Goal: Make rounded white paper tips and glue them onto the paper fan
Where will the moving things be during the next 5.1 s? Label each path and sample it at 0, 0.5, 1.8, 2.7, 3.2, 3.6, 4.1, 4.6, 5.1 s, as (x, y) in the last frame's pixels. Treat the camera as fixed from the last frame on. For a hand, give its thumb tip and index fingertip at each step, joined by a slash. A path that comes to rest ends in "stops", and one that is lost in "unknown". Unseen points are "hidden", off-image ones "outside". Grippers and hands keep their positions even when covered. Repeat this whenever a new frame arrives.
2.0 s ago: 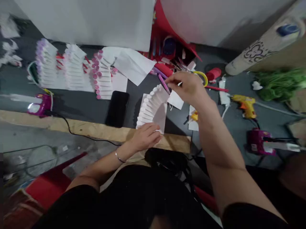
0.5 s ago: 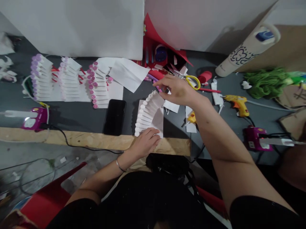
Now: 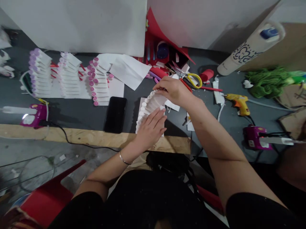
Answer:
yellow hot glue gun: (189, 118) (189, 118) (189, 118) (195, 112) (259, 112) (227, 108) (282, 138) (201, 126) (195, 128)
small rounded white paper tip: hidden hidden (195, 126) hidden hidden (234, 180) (136, 110) (181, 106) (181, 107)
left hand: (164, 129)/(166, 119) (163, 123)/(164, 109) (183, 131)/(182, 125) (192, 163)/(191, 163) (217, 185)/(216, 184) (233, 179)/(229, 181) (141, 113)/(139, 110) (185, 109)/(176, 106) (186, 110)/(178, 107)
right hand: (156, 92)/(152, 93) (159, 83)/(160, 83) (195, 128)/(192, 125) (199, 121)/(201, 113) (249, 117)/(243, 114) (231, 114)/(212, 115) (271, 125)/(266, 130) (191, 132)/(188, 135) (184, 134)/(188, 136)

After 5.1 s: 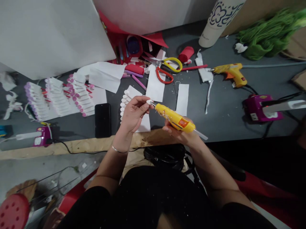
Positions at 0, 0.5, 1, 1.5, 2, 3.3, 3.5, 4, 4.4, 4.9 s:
white pleated paper fan: (132, 105) (132, 105) (132, 105) (132, 105) (132, 105) (134, 111) stops
yellow hot glue gun: (174, 118) (183, 113) (184, 104) stops
small rounded white paper tip: (149, 102) (143, 101) (123, 100) (127, 98) (125, 98) hidden hidden hidden hidden hidden
left hand: (153, 104)/(148, 102) (145, 103)/(140, 101) (123, 102)/(120, 100) (126, 101)/(126, 99) (127, 101)/(126, 100) (129, 98)/(130, 96) (129, 98)/(131, 97) (129, 98)/(128, 97) stops
right hand: (159, 128)/(167, 128) (168, 121)/(174, 122) (182, 112)/(187, 97) (182, 112)/(186, 98) (143, 102)/(145, 90) (135, 101)/(133, 97) stops

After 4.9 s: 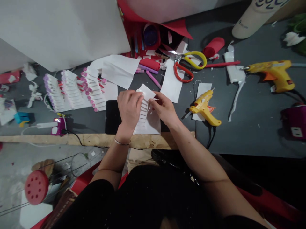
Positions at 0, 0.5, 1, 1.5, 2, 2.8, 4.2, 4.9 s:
white pleated paper fan: (145, 111) (145, 111) (145, 110) (147, 105) (139, 96) stops
yellow hot glue gun: (204, 107) (204, 107) (204, 107) (204, 107) (204, 107) (231, 91) (225, 90) (225, 90)
small rounded white paper tip: hidden hidden (137, 95) (136, 93) (136, 89) stops
white paper strip: (202, 100) (202, 100) (202, 100) (202, 100) (202, 100) (224, 81) (174, 126) (171, 127)
left hand: (142, 96)/(141, 95) (142, 96)/(141, 94) (126, 104)/(129, 102) (123, 114)/(122, 114) (174, 136)/(172, 136) (207, 111)/(209, 107) (178, 131)/(174, 134) (157, 126)/(161, 123)
right hand: (148, 100)/(147, 94) (148, 100)/(147, 95) (151, 99)/(148, 93) (152, 90)/(149, 87) (203, 105)/(210, 102) (229, 100)/(232, 92) (205, 114)/(201, 97) (189, 124)/(180, 122)

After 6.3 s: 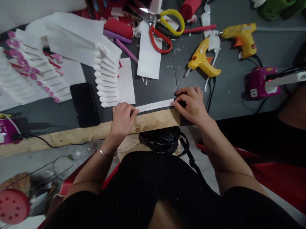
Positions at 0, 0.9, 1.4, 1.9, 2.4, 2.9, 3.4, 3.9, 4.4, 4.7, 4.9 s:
left hand: (136, 109)/(134, 114) (142, 114)/(141, 111) (139, 109)/(136, 112) (137, 108)/(133, 113) (136, 107)/(138, 108) (140, 109)/(138, 112) (140, 111)/(137, 113) (139, 108)/(136, 110) (140, 106)/(134, 109) (138, 108)/(142, 108) (142, 110)/(143, 111)
right hand: (173, 102)/(175, 105) (172, 105)/(171, 104) (171, 102)/(172, 104) (171, 100)/(175, 105) (171, 101)/(171, 100) (171, 106)/(168, 105) (170, 106)/(167, 107) (169, 102)/(172, 104) (166, 100)/(171, 102) (166, 100)/(173, 100) (166, 100)/(173, 99)

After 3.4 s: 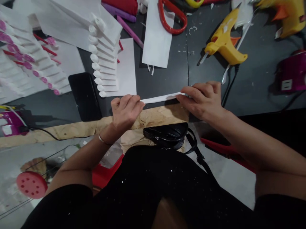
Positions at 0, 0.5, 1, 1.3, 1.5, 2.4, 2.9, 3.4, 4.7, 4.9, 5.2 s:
white paper strip: (160, 99) (160, 98) (160, 98) (162, 97) (162, 98) (163, 95) (172, 93) (167, 85) (165, 68) (163, 71) (162, 91)
left hand: (143, 104)/(141, 106) (142, 102)/(140, 103) (144, 99)/(137, 102) (142, 101)/(146, 102) (146, 104)/(147, 104) (155, 101)/(165, 97) (160, 97)/(164, 96) (159, 93)/(159, 94) (155, 75)/(152, 78) (148, 80)/(145, 82) (156, 92)/(154, 95)
right hand: (178, 100)/(173, 101) (177, 94)/(180, 97) (173, 92)/(179, 94) (174, 92)/(181, 93) (173, 92)/(181, 91) (176, 100)/(170, 89) (186, 100)/(187, 83) (172, 99)/(169, 100) (178, 49)/(167, 57) (180, 58)/(174, 63) (171, 93)/(172, 73)

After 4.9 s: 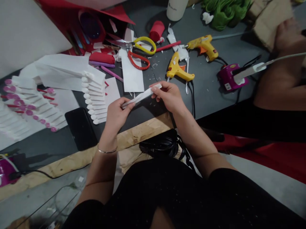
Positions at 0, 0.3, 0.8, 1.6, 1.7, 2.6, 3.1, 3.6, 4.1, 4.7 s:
white paper strip: (142, 96) (146, 110) (147, 114) (150, 108) (146, 112) (147, 115) (146, 115) (144, 116) (147, 114) (147, 115)
left hand: (134, 104)/(132, 106) (141, 112)/(141, 114) (134, 118)/(137, 121) (143, 113)/(143, 113) (143, 113)/(143, 115) (138, 122)/(139, 122) (135, 122)/(134, 124) (133, 122)/(131, 126) (133, 123)/(138, 122) (139, 120)/(137, 124)
right hand: (150, 87)/(149, 90) (153, 110)/(150, 96) (155, 112)/(159, 114) (150, 109)/(147, 105) (149, 111)/(148, 111) (155, 110)/(156, 111) (157, 109)/(158, 108) (153, 109)/(161, 107) (155, 107)/(157, 106) (154, 109)/(160, 111)

